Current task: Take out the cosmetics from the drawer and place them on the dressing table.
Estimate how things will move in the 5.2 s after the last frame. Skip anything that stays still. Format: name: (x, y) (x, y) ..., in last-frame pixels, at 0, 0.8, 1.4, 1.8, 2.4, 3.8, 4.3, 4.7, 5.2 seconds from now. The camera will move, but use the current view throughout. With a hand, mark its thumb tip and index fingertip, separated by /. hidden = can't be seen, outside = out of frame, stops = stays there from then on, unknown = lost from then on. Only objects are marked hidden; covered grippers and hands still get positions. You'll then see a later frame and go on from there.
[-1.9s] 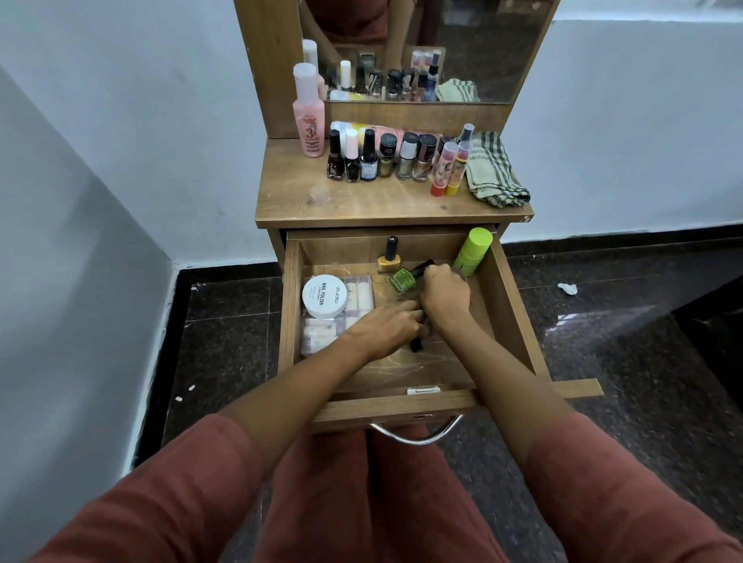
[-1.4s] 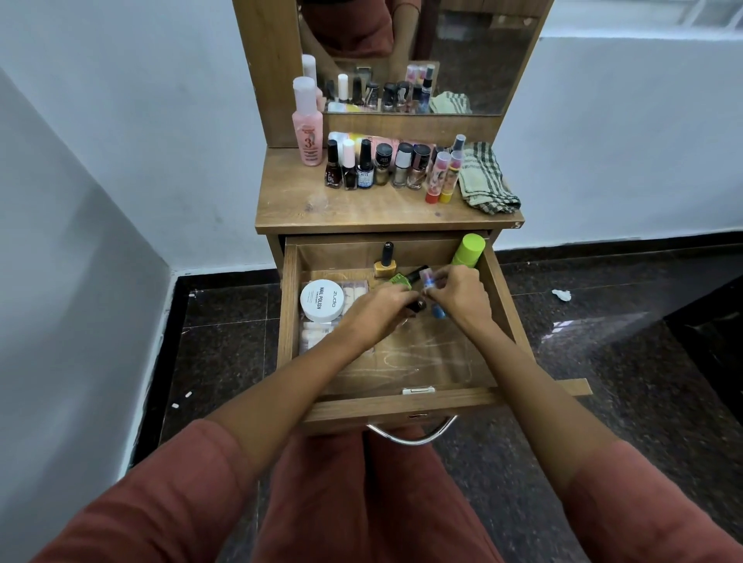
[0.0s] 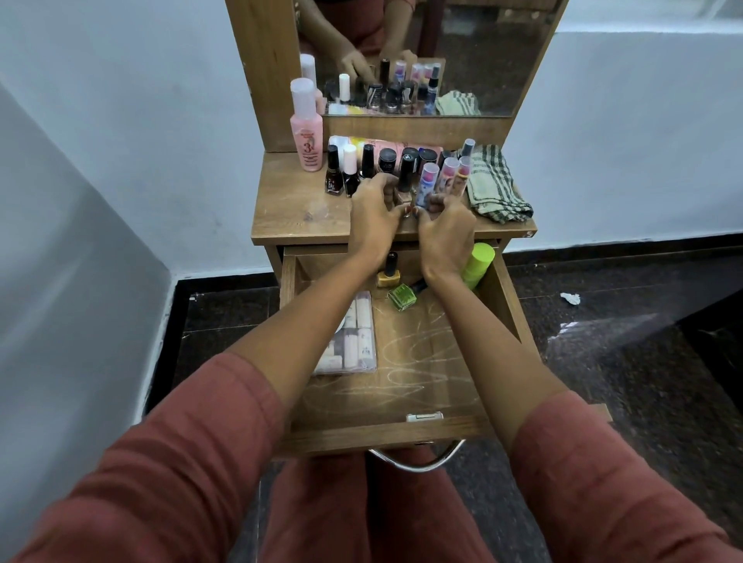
yellow nail polish with black cap: (389, 273) (390, 272) (388, 265) (387, 274) (369, 200) (371, 188) stops
green nail polish with black cap: (406, 295) (405, 295) (402, 295) (411, 295) (391, 209) (393, 193) stops
pink perfume bottle: (462, 320) (462, 320) (462, 320) (462, 320) (462, 320) (462, 320) (472, 318) (462, 325) (444, 316)
left hand: (403, 206)/(395, 182) (380, 262)/(385, 254) (396, 266)/(391, 257) (381, 268)/(385, 248) (357, 176)/(368, 148) (418, 273)/(432, 266) (457, 341)/(481, 314) (454, 321)/(466, 296) (435, 325)/(434, 293)
right hand: (419, 204)/(433, 196) (436, 270)/(435, 272) (413, 272)/(431, 276) (411, 279)/(415, 271) (401, 194)/(393, 172) (464, 227)/(453, 220) (487, 270)/(492, 254) (469, 266)/(493, 250) (462, 273)/(483, 256)

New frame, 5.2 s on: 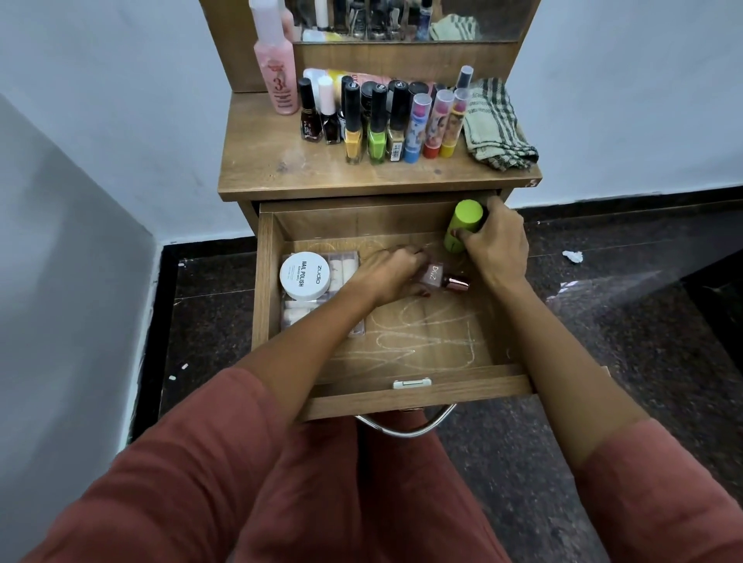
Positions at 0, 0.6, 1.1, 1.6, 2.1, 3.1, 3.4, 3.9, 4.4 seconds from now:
pink perfume bottle: (437, 276) (363, 193) (311, 131) (323, 120) stops
lime green bottle: (462, 225) (439, 205) (379, 145) (371, 137) stops
clear plastic box with round white jar: (318, 291) (318, 291) (318, 291) (318, 291) (318, 291) (352, 307) (356, 307) (357, 305) (307, 264)
left hand: (428, 286)/(427, 252) (381, 207)/(363, 178) (337, 135)/(313, 125) (347, 127)/(315, 118) (302, 186)/(306, 183) (331, 268)/(341, 254) (343, 271)/(322, 265) (352, 274)/(329, 260) (276, 213)/(281, 213)
right hand: (457, 228)/(480, 209) (430, 203)/(457, 171) (363, 134)/(396, 108) (356, 127)/(392, 96) (384, 199)/(395, 181) (394, 330)/(392, 292) (389, 332)/(397, 298) (391, 339)/(400, 308) (337, 318)/(355, 260)

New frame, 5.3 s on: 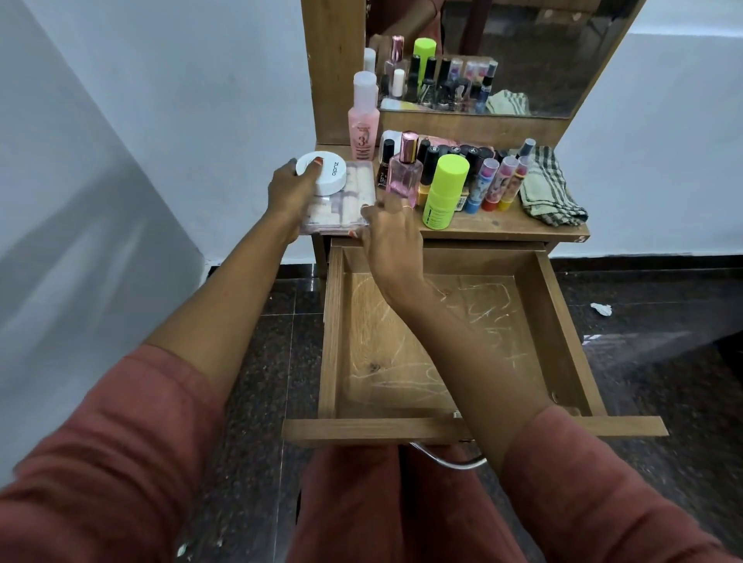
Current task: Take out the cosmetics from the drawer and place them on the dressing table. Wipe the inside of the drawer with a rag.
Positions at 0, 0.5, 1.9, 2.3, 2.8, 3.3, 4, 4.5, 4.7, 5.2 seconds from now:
green checked rag: (549, 188) (549, 188) (547, 182) (557, 218) (495, 314) (414, 325) (431, 317) (473, 307) (440, 305) (379, 305)
left hand: (316, 158)/(312, 160) (314, 159)/(307, 163) (549, 214)/(530, 195) (545, 228)/(525, 225) (481, 291)/(475, 290) (403, 319)/(400, 314) (340, 293)/(337, 255) stops
right hand: (365, 224)/(369, 212) (366, 220)/(367, 205) (544, 194)/(561, 200) (547, 235)/(566, 237) (494, 302)/(488, 299) (429, 323)/(411, 295) (420, 326)/(428, 290) (454, 300)/(467, 278) (418, 297)/(429, 275) (361, 302)/(359, 272)

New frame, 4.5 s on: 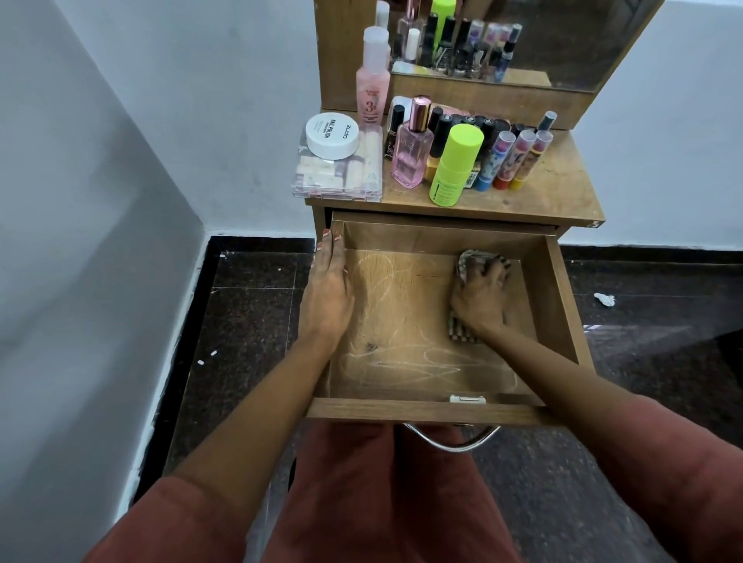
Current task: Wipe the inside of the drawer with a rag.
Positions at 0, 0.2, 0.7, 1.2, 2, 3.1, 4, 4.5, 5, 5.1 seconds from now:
green checked rag: (476, 290) (442, 286) (380, 283) (475, 287) (508, 326) (370, 289) (382, 314) (384, 338) (386, 320) (382, 335)
right hand: (457, 281)/(472, 260) (420, 277)/(433, 254) (361, 279)/(361, 247) (469, 286)/(470, 257) (502, 306)/(514, 284) (363, 268)/(359, 251) (356, 313)/(350, 298) (392, 349)/(369, 355) (366, 329)/(355, 323) (372, 350)/(354, 340)

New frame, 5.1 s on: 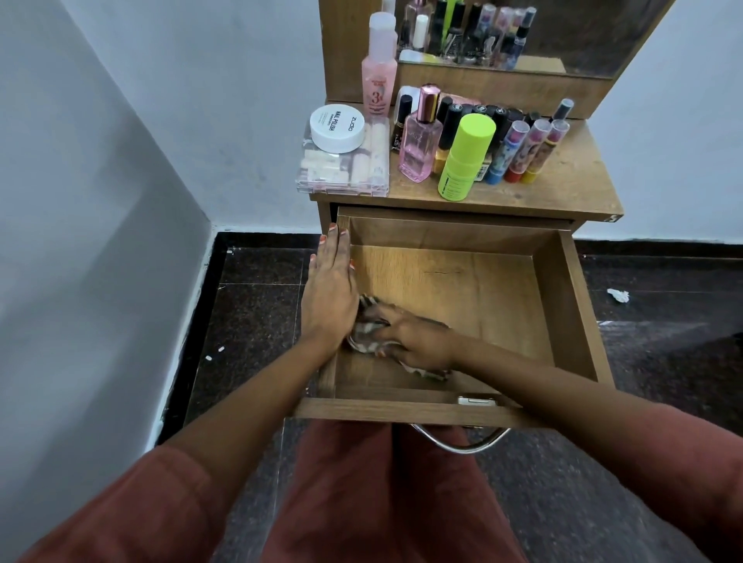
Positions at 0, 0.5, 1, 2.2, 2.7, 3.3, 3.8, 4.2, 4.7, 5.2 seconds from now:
green checked rag: (389, 334) (469, 284) (384, 349) (398, 358) (404, 354) (435, 312) (481, 318) (492, 329) (417, 365) (503, 333)
right hand: (378, 349)/(360, 338) (458, 287)/(448, 264) (379, 352)/(358, 358) (398, 375)/(378, 388) (413, 370)/(387, 368) (425, 304)/(416, 288) (487, 316)/(470, 291) (491, 324)/(478, 294) (434, 371)/(413, 373) (522, 332)/(501, 331)

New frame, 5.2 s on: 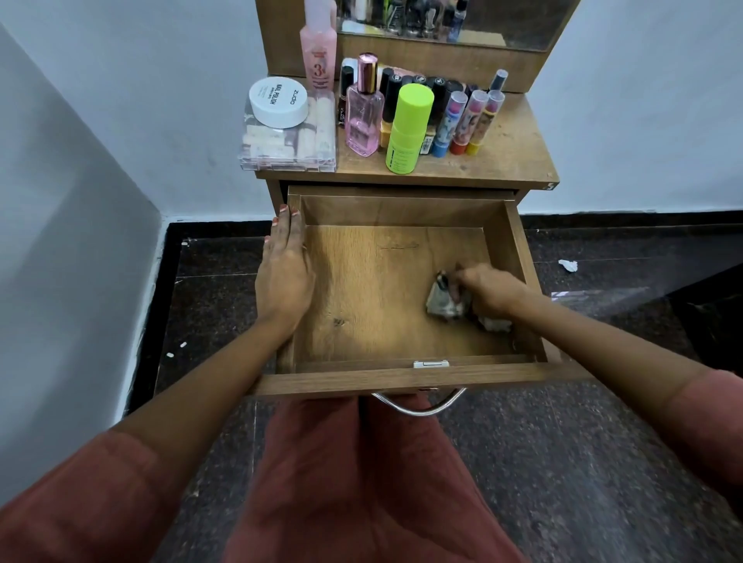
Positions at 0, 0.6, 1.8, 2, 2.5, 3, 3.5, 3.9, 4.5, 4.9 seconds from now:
green checked rag: (457, 302) (446, 320) (447, 243) (450, 271) (462, 334) (444, 243) (374, 240) (326, 240) (428, 265) (328, 327)
right hand: (474, 299)/(455, 300) (456, 341)/(451, 313) (471, 240)/(459, 223) (479, 270)/(465, 240) (492, 331)/(472, 309) (470, 244)/(458, 218) (400, 229)/(391, 221) (350, 234)/(338, 215) (440, 276)/(440, 244) (349, 314)/(324, 297)

